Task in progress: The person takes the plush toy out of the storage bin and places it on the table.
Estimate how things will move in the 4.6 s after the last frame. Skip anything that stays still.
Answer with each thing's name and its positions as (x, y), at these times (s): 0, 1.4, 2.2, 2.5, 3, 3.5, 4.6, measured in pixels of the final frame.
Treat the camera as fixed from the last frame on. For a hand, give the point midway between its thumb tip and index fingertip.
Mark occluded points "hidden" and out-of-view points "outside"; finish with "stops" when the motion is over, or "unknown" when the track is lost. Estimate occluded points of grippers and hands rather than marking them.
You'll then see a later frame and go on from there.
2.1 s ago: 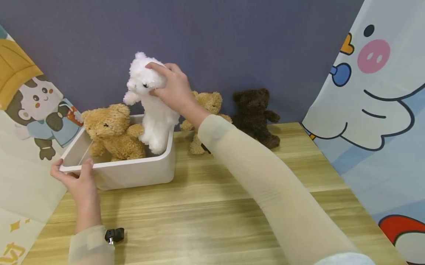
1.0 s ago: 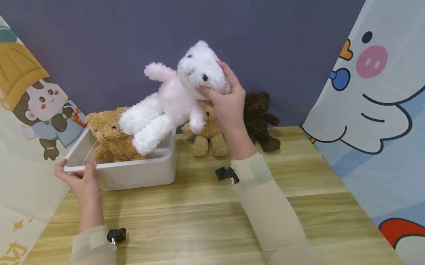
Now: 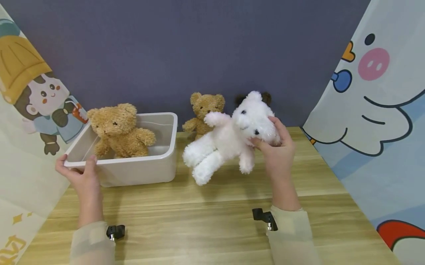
white and pink teddy bear: (230, 138) (206, 168) (209, 162) (208, 161) (210, 160) (209, 157) (216, 149)
right hand: (261, 128) (210, 153) (212, 145) (213, 143) (214, 140) (214, 129) (190, 110)

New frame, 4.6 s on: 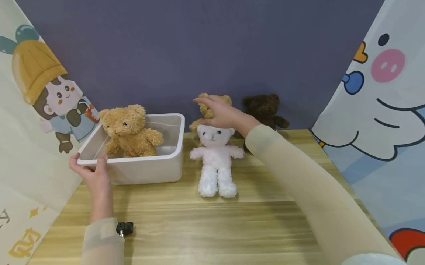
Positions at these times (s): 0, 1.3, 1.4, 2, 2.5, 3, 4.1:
large golden-brown teddy bear: (131, 136) (131, 136) (131, 136) (128, 138) (127, 143) (125, 145) (121, 148)
right hand: (197, 111) (130, 123) (125, 124) (116, 132) (125, 136) (125, 141) (118, 149)

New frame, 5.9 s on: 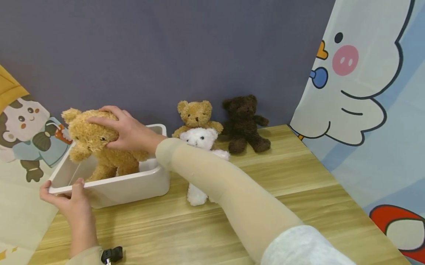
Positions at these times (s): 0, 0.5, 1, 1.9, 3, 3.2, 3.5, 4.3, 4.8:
large golden-brown teddy bear: (108, 147) (109, 137) (128, 128) (213, 131) (266, 148) (266, 157) (264, 155) (259, 157) (261, 158)
right hand: (95, 134) (101, 113) (155, 117) (255, 128) (291, 143) (283, 145) (274, 141) (264, 146) (263, 140)

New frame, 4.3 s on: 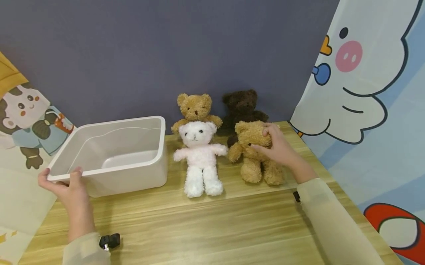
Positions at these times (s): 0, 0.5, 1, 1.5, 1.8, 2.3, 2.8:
large golden-brown teddy bear: (257, 152) (259, 154) (254, 144) (251, 147) stops
right hand: (262, 142) (261, 136) (258, 121) (253, 127) stops

